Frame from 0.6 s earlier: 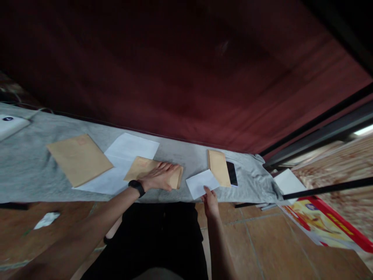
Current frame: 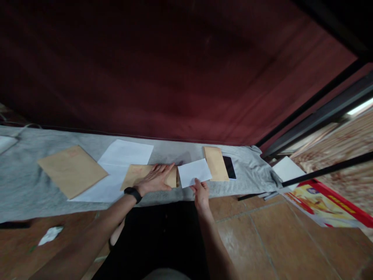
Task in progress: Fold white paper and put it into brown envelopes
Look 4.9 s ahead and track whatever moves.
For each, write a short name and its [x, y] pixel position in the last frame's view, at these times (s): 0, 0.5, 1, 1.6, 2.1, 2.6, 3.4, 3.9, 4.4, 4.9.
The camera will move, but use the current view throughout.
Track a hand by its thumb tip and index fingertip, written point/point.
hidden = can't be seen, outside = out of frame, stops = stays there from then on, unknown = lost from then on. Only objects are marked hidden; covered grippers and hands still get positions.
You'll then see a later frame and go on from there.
folded white paper: [194, 173] [188, 174] [188, 175] [186, 176] [184, 177] [182, 176] hidden hidden hidden hidden
left hand: [170, 188]/[174, 165] [172, 189]/[175, 165] [173, 189]/[180, 168] [174, 189]/[179, 168] [173, 189]/[180, 167] [174, 189]/[178, 165] [173, 190]/[178, 165] [173, 190]/[176, 167] [173, 190]/[175, 170] [175, 190]/[177, 173]
right hand: [196, 179]/[196, 180] [192, 181]/[190, 183] [188, 182]/[188, 184] [200, 181]/[200, 179] [188, 182]/[187, 180] [184, 182]/[181, 182] stops

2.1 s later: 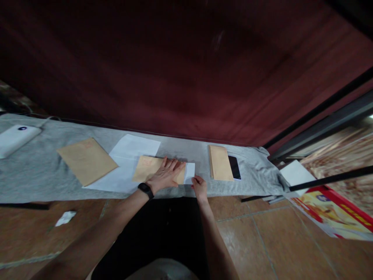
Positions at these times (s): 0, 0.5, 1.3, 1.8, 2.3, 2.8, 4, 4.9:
left hand: [178, 184]/[185, 164] [179, 184]/[184, 162] [178, 185]/[183, 161] [177, 185]/[182, 163] [177, 185]/[180, 166] [180, 185]/[182, 169] [175, 180]/[182, 170] [158, 175]/[156, 164]
right hand: [193, 179]/[191, 176] [188, 178]/[186, 178] [186, 178]/[182, 178] [187, 177]/[184, 177] [187, 177]/[185, 177] [187, 176]/[184, 178] [178, 179]/[178, 171] [183, 178]/[187, 168]

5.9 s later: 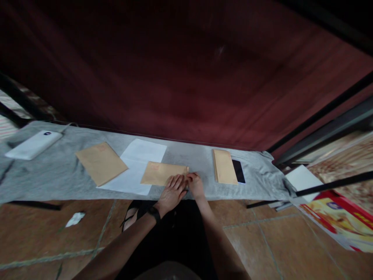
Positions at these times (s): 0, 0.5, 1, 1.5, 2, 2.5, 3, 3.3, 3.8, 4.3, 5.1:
brown envelope: [165, 174] [165, 174] [176, 165] [188, 166] stops
left hand: [186, 192]/[188, 182] [186, 194]/[189, 184] [188, 194]/[191, 185] [189, 200]/[192, 186] [190, 202]/[191, 185] [186, 202]/[187, 185] [193, 201]/[194, 185] [191, 198]/[192, 184] [196, 182]/[199, 175] [198, 166]/[199, 158] [190, 165]/[191, 157]
right hand: [190, 178]/[185, 177] [189, 172]/[186, 167] [194, 169]/[196, 171] [202, 179]/[202, 176] [192, 189]/[193, 178] [195, 189]/[196, 177] [195, 189]/[197, 177] [194, 193]/[192, 183] stops

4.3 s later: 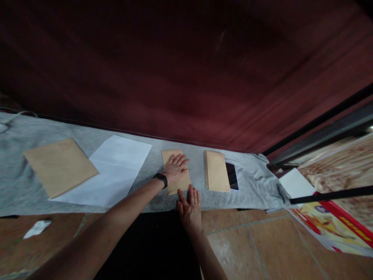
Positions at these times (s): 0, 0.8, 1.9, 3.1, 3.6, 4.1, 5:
brown envelope: [176, 171] [176, 172] [176, 171] [182, 165] [176, 175] [171, 173] [171, 171]
left hand: [187, 170]/[189, 161] [178, 169]/[180, 160] [170, 210]/[174, 194] [176, 183]/[175, 178] [173, 194]/[172, 192] [163, 191]/[162, 185] [179, 161]/[180, 152]
right hand: [181, 203]/[179, 191] [181, 203]/[179, 191] [188, 199]/[188, 188] [192, 186]/[187, 188] [183, 191]/[185, 195] [177, 199]/[177, 188] [172, 201]/[174, 187]

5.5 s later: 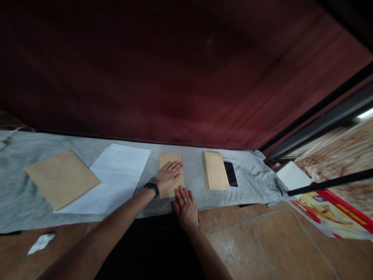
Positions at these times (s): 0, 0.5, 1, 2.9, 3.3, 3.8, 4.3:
brown envelope: [171, 174] [171, 174] [171, 174] hidden [216, 169] stops
left hand: [179, 174]/[184, 167] [177, 198]/[183, 187] [176, 215]/[178, 196] [169, 218]/[173, 202] [169, 219]/[175, 205] [135, 212]/[128, 194] [119, 209]/[126, 196]

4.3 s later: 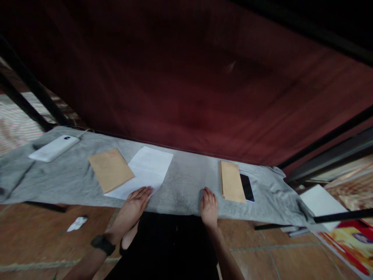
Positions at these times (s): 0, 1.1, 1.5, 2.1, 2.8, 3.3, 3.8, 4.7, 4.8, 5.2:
white paper sheet: [143, 173] [178, 181] [183, 182] [185, 183] [182, 184] [182, 181] stops
left hand: [149, 199]/[154, 190] [167, 187]/[167, 179] [177, 191]/[180, 183] [178, 187]/[179, 179] [184, 212]/[193, 201] [181, 208]/[187, 195] [181, 190]/[183, 178] [183, 168]/[185, 160] [181, 166]/[182, 158] [173, 163]/[172, 156]
right hand: [205, 200]/[202, 190] [199, 190]/[195, 185] [205, 187]/[201, 182] [207, 192]/[208, 190] [200, 205]/[201, 206] [205, 200]/[205, 195] [184, 190]/[186, 181] [186, 168]/[186, 162] [186, 167]/[187, 161] [197, 166]/[200, 161]

